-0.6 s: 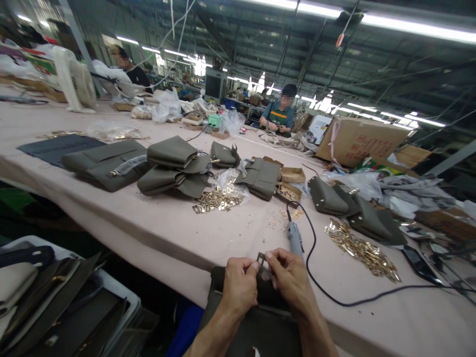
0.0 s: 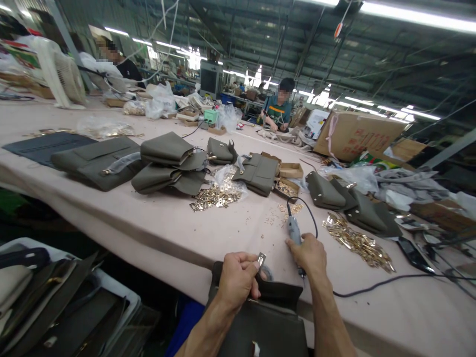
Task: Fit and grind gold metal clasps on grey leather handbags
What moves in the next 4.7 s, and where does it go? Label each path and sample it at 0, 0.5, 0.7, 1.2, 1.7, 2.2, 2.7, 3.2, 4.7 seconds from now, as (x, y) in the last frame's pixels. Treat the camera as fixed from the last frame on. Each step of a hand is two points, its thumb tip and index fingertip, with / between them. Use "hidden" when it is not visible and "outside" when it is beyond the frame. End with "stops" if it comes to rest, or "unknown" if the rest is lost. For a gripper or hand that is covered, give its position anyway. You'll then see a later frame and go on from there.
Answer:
grey leather handbag: (257, 327) (261, 311) (260, 300) (247, 292) (217, 292) (217, 306) (255, 333) (258, 339) (260, 348)
grey corded electric rotary tool: (295, 238) (331, 238) (316, 243) (300, 238) stops
gold metal clasp: (261, 261) (258, 256) (259, 258) (257, 260) (258, 262) (258, 263) (256, 263) (260, 267) (268, 278)
small gold slotted plate: hidden hidden hidden hidden hidden (213, 208) (251, 219) (262, 265) (269, 277)
left hand: (265, 260)/(261, 263) (265, 260)/(261, 265) (262, 262)/(258, 263) (261, 261)/(252, 260) (255, 268)/(248, 264) (259, 264)/(250, 265) (258, 264)/(262, 268) (261, 268)/(271, 269) (269, 278)/(278, 281)
right hand: (291, 238)/(302, 239) (324, 229)/(324, 233) (307, 237)/(313, 248) (228, 205)/(226, 196) (220, 206)/(219, 203) (216, 217)/(218, 215) (248, 222)/(249, 214) (263, 256)/(264, 257) (274, 277)/(264, 265)

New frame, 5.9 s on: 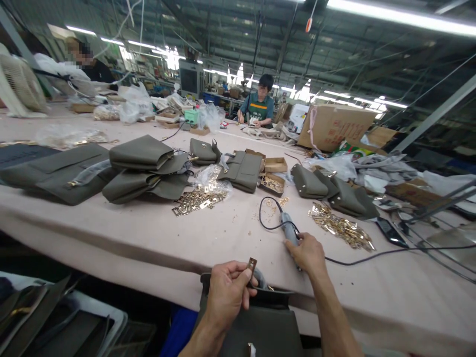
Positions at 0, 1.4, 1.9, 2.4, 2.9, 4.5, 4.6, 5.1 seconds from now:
grey leather handbag: (253, 327) (254, 308) (260, 298) (261, 297) (263, 299) (254, 325) (254, 331) (254, 334)
grey corded electric rotary tool: (291, 235) (311, 229) (311, 229) (309, 226) (310, 228) (314, 237) (313, 242) (308, 245)
right hand: (287, 239)/(297, 237) (307, 212)/(314, 222) (305, 216)/(314, 223) (304, 214)/(311, 221) (306, 215)/(313, 222) (308, 223)/(315, 227) (306, 226)/(313, 229) (302, 231)/(309, 234)

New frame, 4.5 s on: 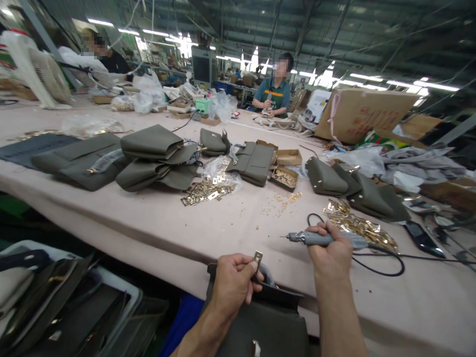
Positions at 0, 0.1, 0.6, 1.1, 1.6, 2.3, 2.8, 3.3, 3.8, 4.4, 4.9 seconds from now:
grey leather handbag: (257, 327) (256, 334) (256, 337) (260, 334) (263, 335) (262, 336) (262, 335) (259, 334) (257, 336) (257, 340) (258, 341)
grey corded electric rotary tool: (329, 239) (327, 245) (322, 249) (324, 251) (319, 251) (318, 250) (320, 251) (324, 253) (329, 257) (332, 260) (335, 262)
left hand: (260, 261)/(259, 270) (260, 261)/(259, 270) (260, 265)/(262, 266) (257, 268)/(259, 255) (257, 267)/(261, 258) (258, 268)/(260, 257) (258, 268)/(262, 261) (257, 260)/(263, 271) (259, 260)/(262, 275) (259, 262)/(262, 280) (259, 261)/(262, 279)
right hand: (322, 223)/(330, 228) (320, 227)/(328, 231) (315, 233)/(323, 237) (318, 235)/(325, 238) (312, 232)/(318, 237) (307, 231)/(313, 235) (309, 231)/(315, 236) (311, 233)/(317, 236) (317, 235)/(322, 240) (319, 238)/(323, 241) (319, 240)/(326, 243)

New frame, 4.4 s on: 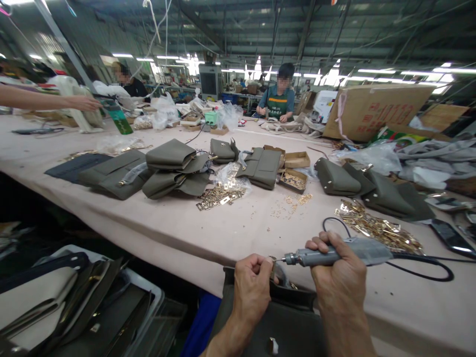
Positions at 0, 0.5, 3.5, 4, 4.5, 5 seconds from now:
grey leather handbag: (273, 327) (273, 328) (282, 345) (275, 330) (282, 307) (284, 298)
grey corded electric rotary tool: (342, 255) (344, 255) (412, 281) (379, 250) (349, 224) (345, 222)
gold metal clasp: (271, 260) (272, 260) (273, 269) (272, 271) (270, 266) (270, 264)
small gold slotted plate: (271, 260) (272, 260) (273, 269) (272, 271) (270, 266) (270, 264)
left hand: (271, 257)/(275, 274) (271, 257)/(275, 274) (280, 275)/(285, 280) (276, 275)/(279, 278) (274, 269)/(275, 274) (275, 266)/(276, 274)
right hand: (327, 234)/(333, 237) (327, 235)/(335, 239) (382, 252)/(389, 260) (367, 228)/(374, 233) (350, 210)/(351, 215) (346, 210)/(347, 215)

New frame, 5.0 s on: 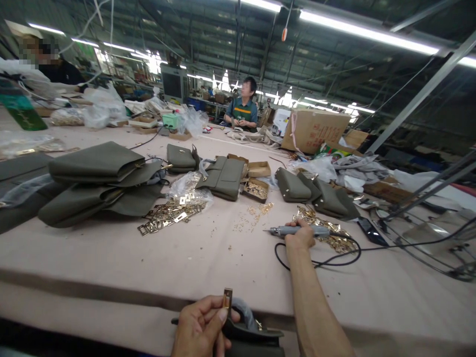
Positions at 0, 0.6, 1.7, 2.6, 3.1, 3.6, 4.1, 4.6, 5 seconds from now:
grey leather handbag: (242, 344) (241, 345) (242, 352) outside outside outside stops
grey corded electric rotary tool: (301, 230) (303, 233) (304, 233) (303, 296) (297, 297) (299, 297) (299, 297) (300, 299) (299, 302)
left hand: (232, 303)/(235, 308) (232, 303)/(235, 309) (233, 305)/(233, 313) (230, 311)/(237, 302) (229, 314)/(238, 303) (231, 310)/(237, 301) stops
right hand: (301, 218)/(302, 223) (302, 220)/(305, 227) (303, 221)/(306, 228) (287, 273)/(296, 274) (281, 275)/(290, 275) (282, 274)/(292, 275) (282, 274)/(292, 275) (281, 278)/(292, 276) (279, 278)/(292, 276)

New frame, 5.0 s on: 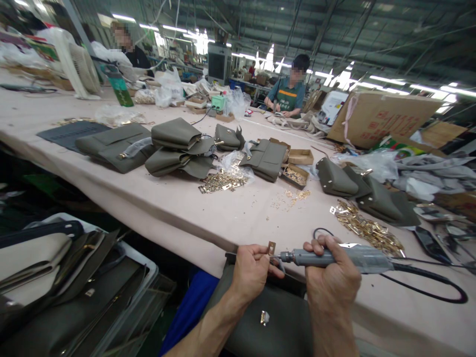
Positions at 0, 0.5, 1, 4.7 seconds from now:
grey leather handbag: (265, 315) (265, 316) (265, 318) outside
left hand: (272, 255)/(277, 255) (271, 256)/(278, 255) (270, 261)/(280, 261) outside
right hand: (324, 239)/(335, 243) (317, 237)/(328, 244) (302, 236)/(311, 241) outside

